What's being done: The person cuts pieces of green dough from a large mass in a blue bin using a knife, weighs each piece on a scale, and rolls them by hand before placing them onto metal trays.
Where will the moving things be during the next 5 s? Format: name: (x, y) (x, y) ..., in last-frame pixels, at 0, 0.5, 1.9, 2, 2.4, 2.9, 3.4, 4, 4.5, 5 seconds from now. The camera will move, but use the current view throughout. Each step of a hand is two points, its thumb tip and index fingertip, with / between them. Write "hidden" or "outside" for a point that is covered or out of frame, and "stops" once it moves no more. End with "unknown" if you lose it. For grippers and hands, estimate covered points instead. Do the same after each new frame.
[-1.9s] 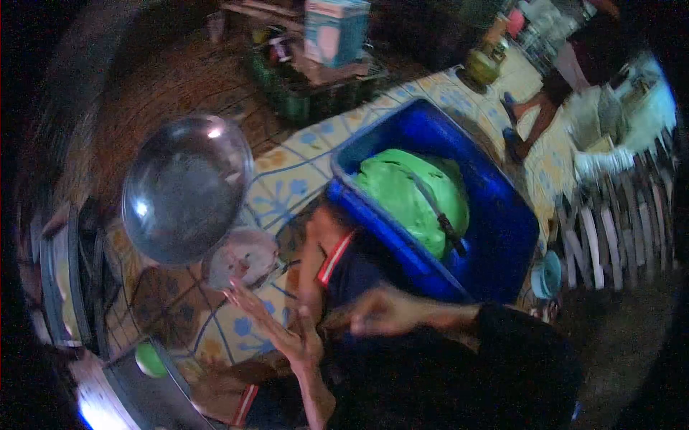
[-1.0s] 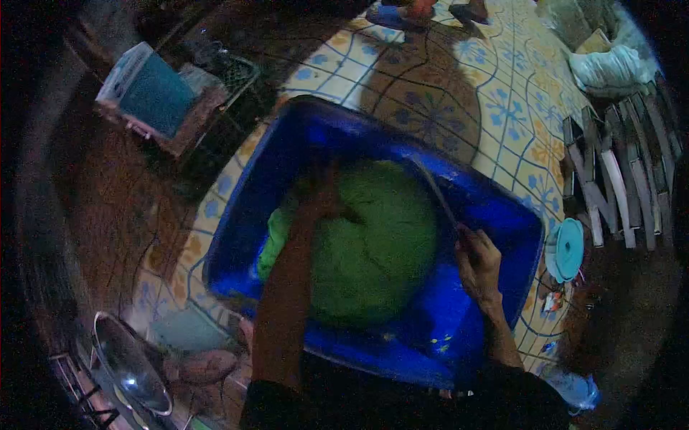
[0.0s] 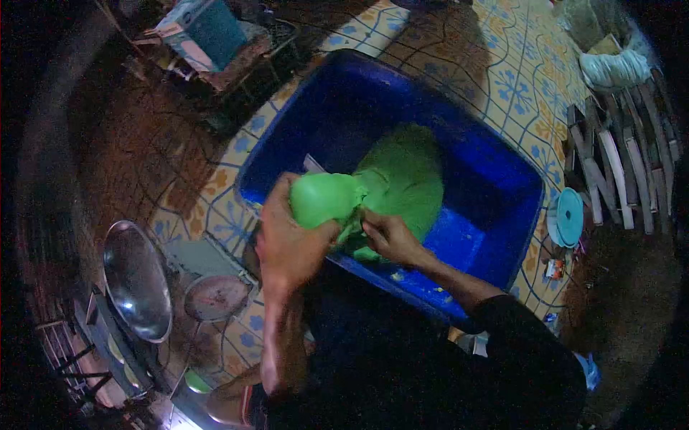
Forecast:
knife with dark handle: (317, 168) hidden (266, 250) (268, 250) (252, 260) (124, 335) (166, 391) (427, 177) (401, 182) (225, 224)
green dough portion: (325, 200) (225, 203) (132, 304) (132, 304) (134, 296) (135, 294) (141, 291) stops
small green dough scrap: hidden hidden hidden hidden hidden (102, 295) (75, 341) hidden hidden hidden
left hand: (330, 226)/(316, 192) (206, 240)/(176, 203) (125, 359)/(120, 355) (123, 357)/(122, 351) (117, 307)/(108, 302) (99, 293)/(97, 292) (66, 348)/(67, 340) (371, 248)/(352, 217) (165, 372)/(172, 367) (122, 299)/(117, 298)
right hand: (373, 236)/(364, 211) (310, 254)/(308, 253) (310, 266)/(303, 243) (310, 264)/(302, 242) (293, 271)/(285, 245) (139, 326)/(144, 321) (191, 374)/(183, 368) (437, 202)/(437, 184) (418, 213)/(416, 192) (278, 245)/(259, 218)

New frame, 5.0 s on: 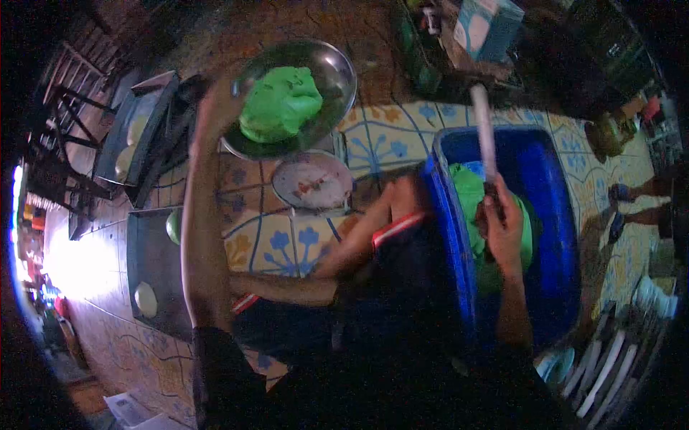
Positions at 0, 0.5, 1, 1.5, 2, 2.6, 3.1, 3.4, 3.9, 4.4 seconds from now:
knife with dark handle: (487, 150) (265, 126) (346, 87) (451, 192) (533, 240) (522, 214) hidden hidden hidden (492, 246)
green dough portion: (280, 103) (271, 106) (279, 108) (279, 108) (279, 108) (279, 108) (279, 108) (276, 105) (260, 78) (309, 237)
small green dough scrap: hidden (238, 65) (185, 56) (339, 121) hidden hidden hidden hidden hidden hidden
left hand: (247, 88)/(237, 83) (230, 50)/(226, 49) (120, 36)/(148, 29) (324, 129)/(316, 103) (481, 215)/(484, 195) (198, 234)/(209, 230) (253, 148)/(244, 135) (247, 138)/(236, 129) (207, 171)/(216, 158) (233, 251)/(254, 234)
right hand: (487, 198)/(493, 171) (277, 151)/(268, 128) (367, 145)/(358, 113) (467, 239)/(465, 214) (522, 266)/(533, 251) (517, 246)/(522, 227) (389, 165)/(371, 145) (278, 135)/(257, 126) (233, 9)/(216, 12) (301, 210)/(303, 208)

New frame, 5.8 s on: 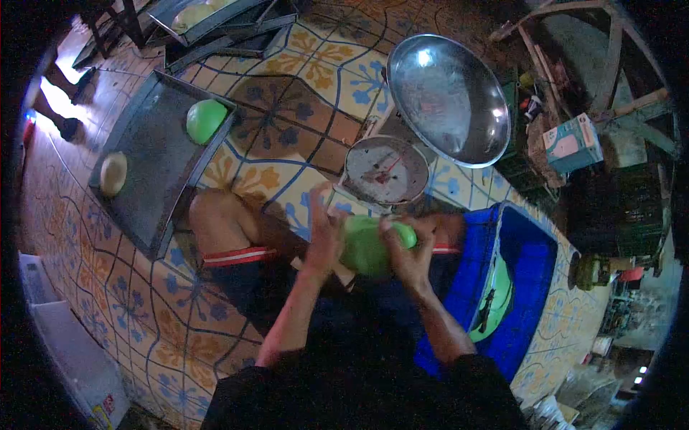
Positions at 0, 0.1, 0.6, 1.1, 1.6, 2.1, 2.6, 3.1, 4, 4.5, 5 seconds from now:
knife with dark handle: (486, 312) (486, 312) (486, 312) (486, 312) (486, 312) (486, 312) (486, 312) (486, 312) (486, 312) (486, 312) (497, 279)
green dough portion: (371, 244) (365, 239) (353, 272) (305, 173) (178, 151) stops
left hand: (330, 206)/(341, 185) (309, 204)/(329, 189) (340, 294)/(324, 199) (210, 180)/(193, 163) (123, 201)/(115, 183) (371, 214)/(370, 179) (384, 165)/(378, 143) (406, 96)/(403, 78) (376, 102)/(372, 85) (531, 263)/(532, 246) (531, 270)/(527, 257)
right hand: (381, 222)/(384, 218) (390, 210)/(381, 221) (319, 246)/(307, 219) (308, 156)/(316, 122) (162, 179)/(169, 156) (395, 277)/(380, 249) (519, 246)/(504, 239) (450, 129)/(450, 101) (442, 127)/(409, 132) (508, 281)/(498, 248) (486, 318)/(500, 306)

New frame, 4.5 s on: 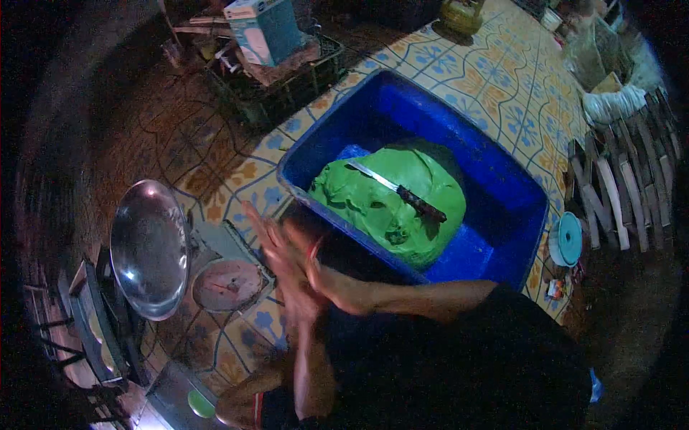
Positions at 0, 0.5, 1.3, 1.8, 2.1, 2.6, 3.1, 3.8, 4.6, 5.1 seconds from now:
knife with dark handle: (396, 190) (384, 181) (419, 150) (387, 244) (358, 315) (305, 221) (321, 210) (338, 201) (347, 252) (352, 280)
green dough portion: hidden hidden hidden (366, 151) (235, 89) (141, 232) (150, 253) (150, 253) (104, 279) (235, 363)
left hand: (287, 246)/(276, 222) (374, 152)/(356, 150) (368, 189)/(366, 174) (392, 160)/(374, 126) (220, 127)/(197, 28) (131, 254)/(102, 229) (134, 345)/(132, 341) (144, 314)/(138, 316) (142, 297)/(137, 299) (212, 390)/(218, 360)
right hand: (305, 277)/(288, 243) (429, 208)/(423, 184) (435, 187)/(432, 171) (384, 227)/(371, 215) (412, 303)/(392, 295) (355, 244)/(341, 225) (359, 237)/(349, 215) (342, 198)/(326, 176) (69, 241)/(74, 246) (208, 347)/(210, 339)

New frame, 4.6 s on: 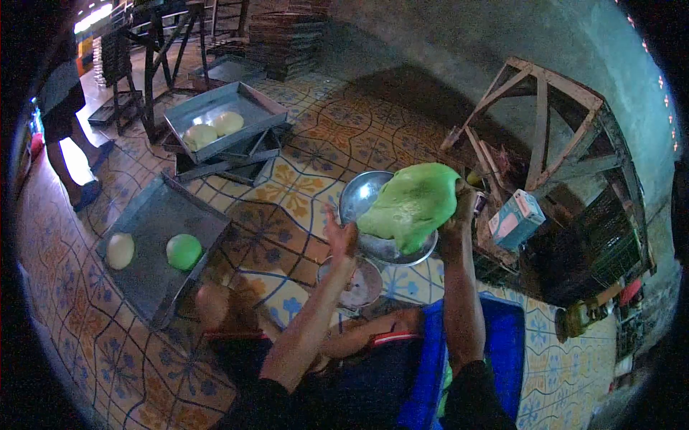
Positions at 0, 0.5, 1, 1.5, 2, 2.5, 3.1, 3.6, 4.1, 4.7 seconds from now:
green dough portion: (411, 204) (343, 320) (339, 325) (337, 327) (337, 331) (336, 332) (337, 335) (297, 262) (204, 223) (204, 223)
left hand: (353, 217)/(334, 206) (322, 307)/(331, 301) (319, 306)/(320, 301) (298, 290)/(311, 290) (285, 291)/(295, 285) (297, 305)/(305, 300) (313, 345)/(284, 285) (231, 259)/(223, 246) (197, 261)/(195, 247) (395, 300)/(401, 288)
right hand: (455, 185)/(435, 176) (355, 295)/(351, 291) (332, 302)/(339, 291) (344, 310)/(349, 309) (337, 318)/(348, 319) (335, 311)/(338, 307) (293, 313)/(286, 287) (271, 241)/(257, 237) (211, 266)/(214, 250) (441, 359)/(442, 349)

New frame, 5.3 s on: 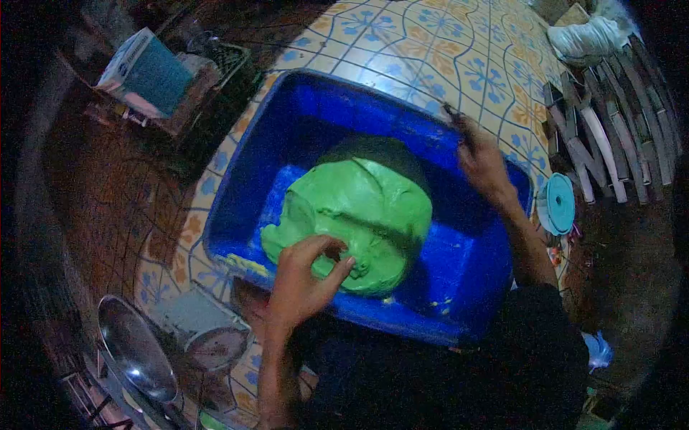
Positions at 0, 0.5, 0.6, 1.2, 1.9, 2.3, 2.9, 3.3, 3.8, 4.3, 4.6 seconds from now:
knife with dark handle: (447, 110) (481, 93) (475, 95) (475, 93) (352, 250) (326, 300) (262, 302) (240, 280) (277, 251) (394, 188) (384, 191)
large green dough mass: (353, 217) (356, 224) (355, 222) (355, 228) (348, 258) (330, 255) stops
green dough portion: hidden hidden hidden hidden (287, 243) (225, 297) (93, 361) (127, 351) (146, 366) stops
left hand: (349, 261)/(342, 250) (383, 177)/(370, 173) (382, 173)/(377, 167) (397, 197)/(392, 169) (280, 266)/(263, 229) (200, 350)/(166, 293) unknown
right hand: (461, 144)/(457, 121) (497, 126)/(497, 119) (494, 126)/(495, 119) (495, 124)/(495, 114) (385, 309)/(383, 294) (345, 320)/(340, 301) (313, 339)/(316, 330) (281, 314)/(291, 312) (312, 297)/(308, 293) (408, 227)/(406, 210) (398, 229)/(396, 210)

